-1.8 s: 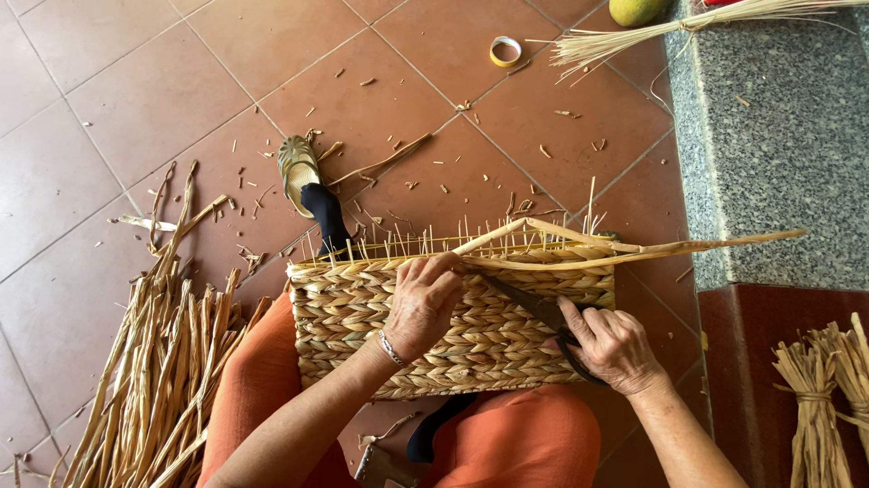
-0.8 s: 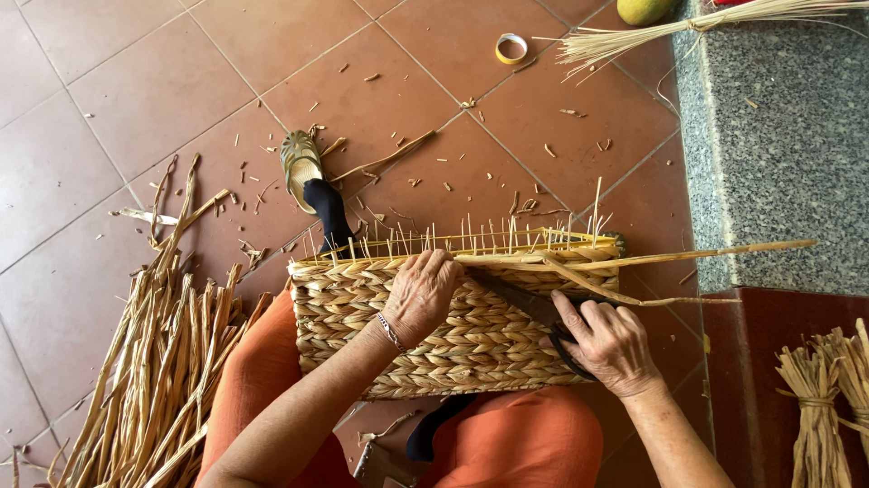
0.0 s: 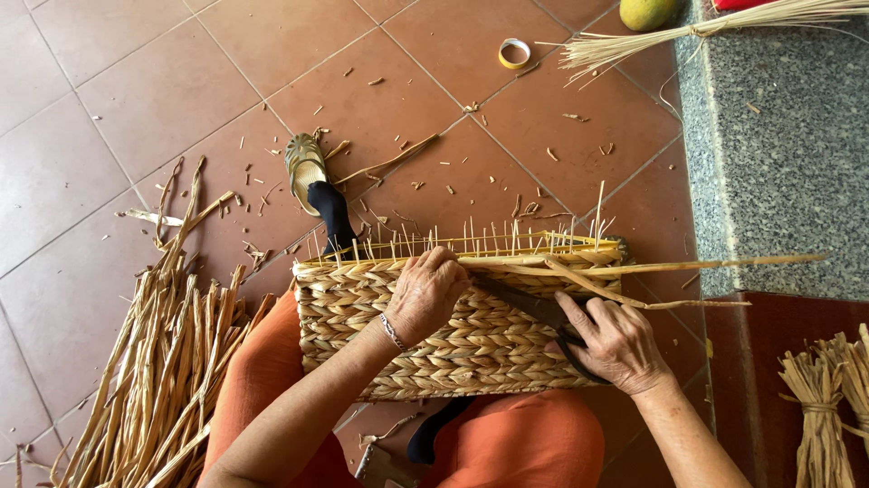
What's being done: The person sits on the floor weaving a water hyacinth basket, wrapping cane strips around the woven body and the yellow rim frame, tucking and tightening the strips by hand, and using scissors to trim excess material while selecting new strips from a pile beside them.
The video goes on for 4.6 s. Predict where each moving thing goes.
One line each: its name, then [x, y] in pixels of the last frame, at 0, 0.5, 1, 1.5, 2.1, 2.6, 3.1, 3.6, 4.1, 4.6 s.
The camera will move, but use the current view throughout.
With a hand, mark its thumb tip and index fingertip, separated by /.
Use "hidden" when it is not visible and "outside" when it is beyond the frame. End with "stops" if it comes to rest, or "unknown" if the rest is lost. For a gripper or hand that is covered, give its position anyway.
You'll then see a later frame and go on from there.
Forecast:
black-handled scissors: [550, 314] [553, 316] [544, 331] [537, 326] [499, 320] [520, 325] [507, 333] [505, 336] [486, 318] [456, 303]
left hand: [465, 284]/[459, 280] [463, 278]/[460, 279] [417, 358]/[407, 359] [426, 311]/[442, 300] [404, 287]/[401, 284] [371, 347]/[367, 338] [417, 327]/[412, 325] [412, 331]/[412, 326] [363, 348]/[363, 333] [335, 302]/[322, 280]
right hand: [550, 344]/[561, 292] [553, 337]/[563, 291] [552, 361]/[561, 309] [545, 356]/[549, 302] [509, 348]/[509, 294] [528, 355]/[533, 301] [531, 356]/[515, 309] [535, 354]/[506, 309] [494, 346]/[496, 293] [462, 331]/[464, 279]

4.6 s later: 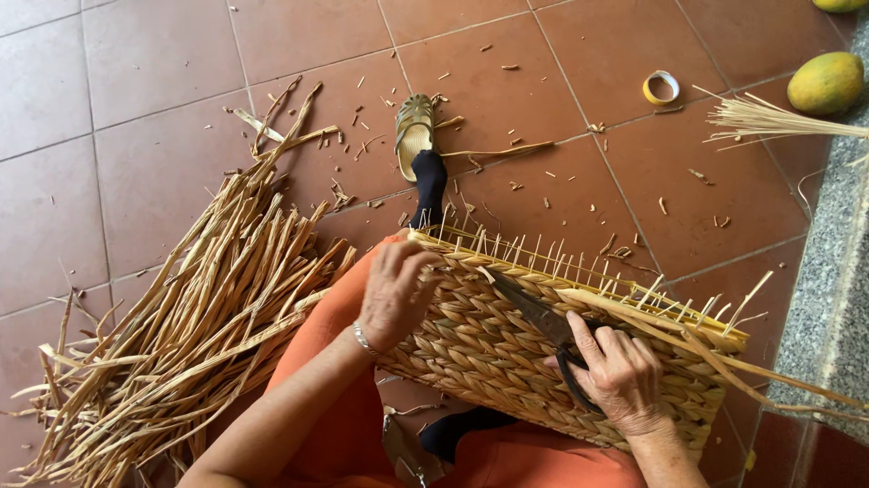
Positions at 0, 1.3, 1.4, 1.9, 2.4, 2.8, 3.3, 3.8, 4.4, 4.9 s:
woven water hyacinth basket: [554, 346] [554, 345] [556, 346] [555, 345] [556, 346] [557, 346] [539, 342] [523, 337] [514, 333] [535, 337]
black-handled scissors: [554, 329] [565, 330] [565, 335] [559, 335] [551, 322] [561, 341] [528, 324] [478, 286] [469, 281] [535, 300]
left hand: [437, 283]/[437, 259] [449, 279]/[448, 273] [458, 287]/[455, 279] [460, 286]/[458, 284] [461, 286]/[460, 284] [419, 315]/[422, 310] [404, 266]/[392, 258] [405, 249]/[400, 250] [400, 245]/[397, 247] [419, 261]/[418, 260]
right hand: [548, 358]/[574, 310] [564, 360]/[586, 309] [567, 364]/[583, 312] [568, 358]/[577, 314] [559, 350]/[567, 300] [567, 370]/[581, 319] [530, 357]/[548, 301] [493, 310]/[490, 260] [497, 286]/[487, 252] [531, 342]/[551, 281]

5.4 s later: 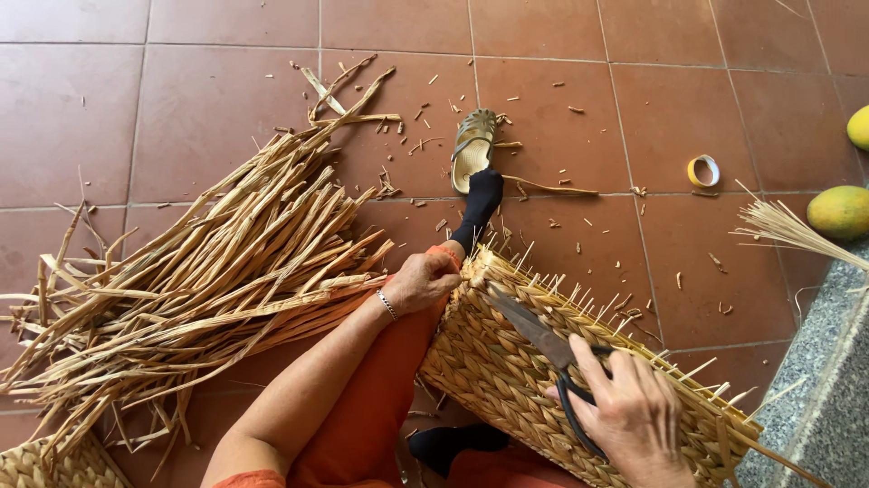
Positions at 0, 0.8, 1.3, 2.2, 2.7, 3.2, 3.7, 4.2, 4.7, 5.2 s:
woven water hyacinth basket: [576, 385] [569, 376] [570, 382] [586, 397] [585, 391] [591, 394] [585, 393] [551, 394] [582, 351] [528, 370]
black-handled scissors: [558, 352] [502, 301] [542, 301] [562, 392] [554, 384] [568, 414] outside outside outside outside
left hand: [457, 277]/[453, 276] [461, 276]/[458, 277] [435, 261]/[435, 260] [516, 280]/[510, 277] [515, 278]/[501, 277] [504, 281]/[510, 247] [455, 306]/[459, 303] [444, 340]/[438, 298] [490, 245]/[478, 210] [446, 260]/[436, 229]
right hand: [552, 393]/[573, 333] [538, 312]/[535, 300] [548, 338]/[571, 299] [549, 432]/[578, 380] [540, 416]/[571, 368] [548, 442]/[580, 396] outside outside outside outside

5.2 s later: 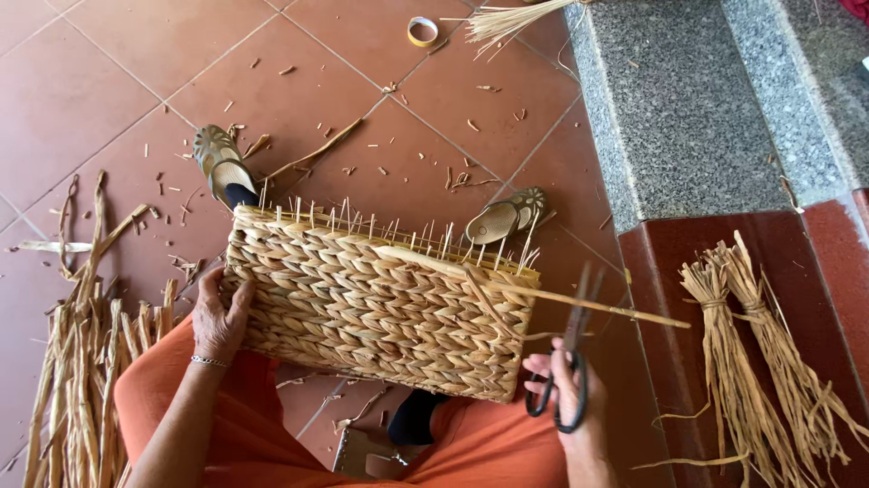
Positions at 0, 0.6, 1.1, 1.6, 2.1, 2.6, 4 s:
woven water hyacinth basket: [377, 301] [379, 337] [382, 340] [372, 352] [374, 347] [368, 351] [366, 346]
left hand: [248, 285]/[222, 269] [245, 337]/[216, 323] [240, 337]/[227, 341] [385, 317]/[391, 296] [393, 316]/[406, 296] [409, 329]/[405, 304] [412, 321]/[425, 306]
right hand: [566, 356]/[561, 344] [631, 390]/[632, 394] [624, 390]/[630, 390] [556, 416]/[566, 399] [443, 332]/[453, 330] [430, 311]/[439, 310] [445, 322]/[453, 319]

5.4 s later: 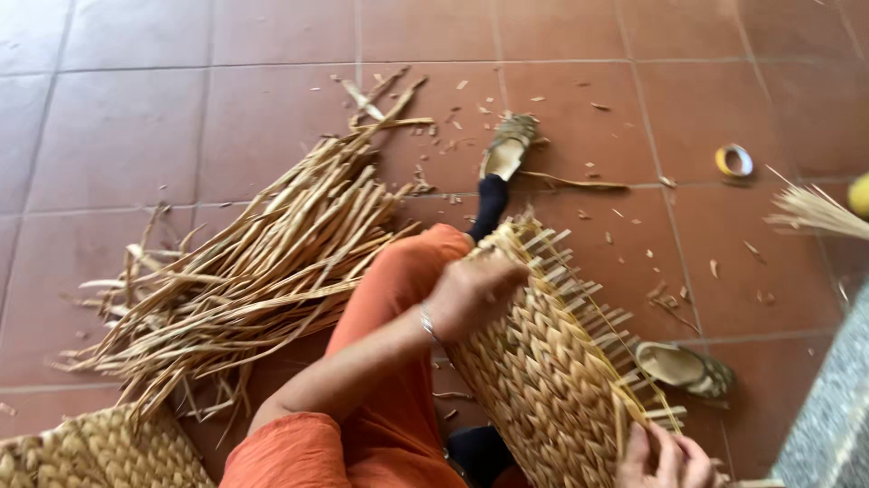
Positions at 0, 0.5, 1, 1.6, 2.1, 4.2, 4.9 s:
woven water hyacinth basket: [557, 373] [550, 360] [545, 350] [560, 384] [542, 343] [564, 380] [560, 376]
thick water hyacinth strip: hidden hidden [373, 198] [472, 353] hidden hidden hidden
left hand: [512, 290]/[522, 280] [321, 251]/[322, 236] [345, 228]/[351, 224] [409, 339]/[413, 324] [257, 252]/[254, 244] [582, 400]/[592, 393] [595, 396]/[610, 397]

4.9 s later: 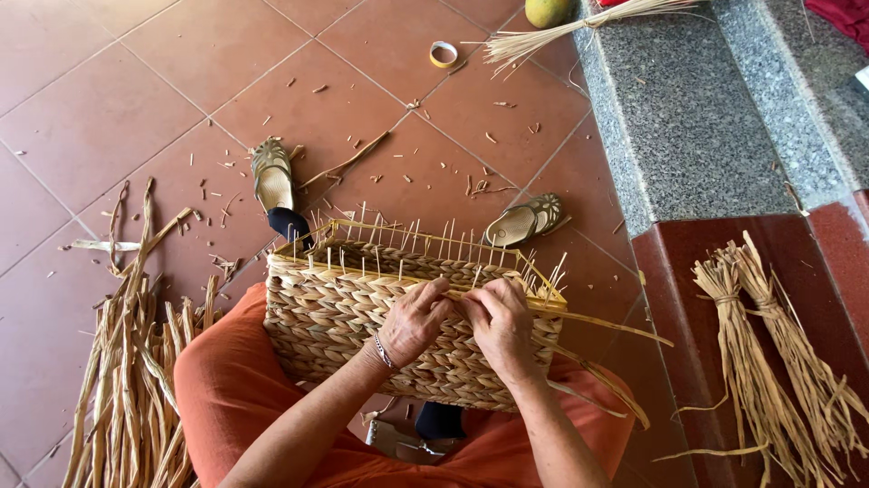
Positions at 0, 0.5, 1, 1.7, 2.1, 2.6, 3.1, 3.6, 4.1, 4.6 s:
thin water hyacinth strip: [577, 359] [580, 359] [601, 371] hidden hidden hidden hidden hidden hidden hidden
left hand: [440, 312]/[446, 304] [445, 286]/[451, 279] [463, 286]/[466, 290] [463, 302]/[465, 293] [467, 278]/[464, 273] [464, 287]/[489, 272] [468, 299]/[493, 287] [492, 299]/[488, 286] [472, 312]/[480, 298] [486, 274]/[484, 276]
right hand: [466, 300]/[471, 295] [469, 300]/[479, 298] [501, 318]/[510, 312] [498, 294]/[518, 293] [501, 309]/[512, 313] [487, 325]/[504, 312] [502, 316]/[509, 312] [513, 296]/[515, 290] [506, 291]/[521, 296] [516, 309]/[520, 311]

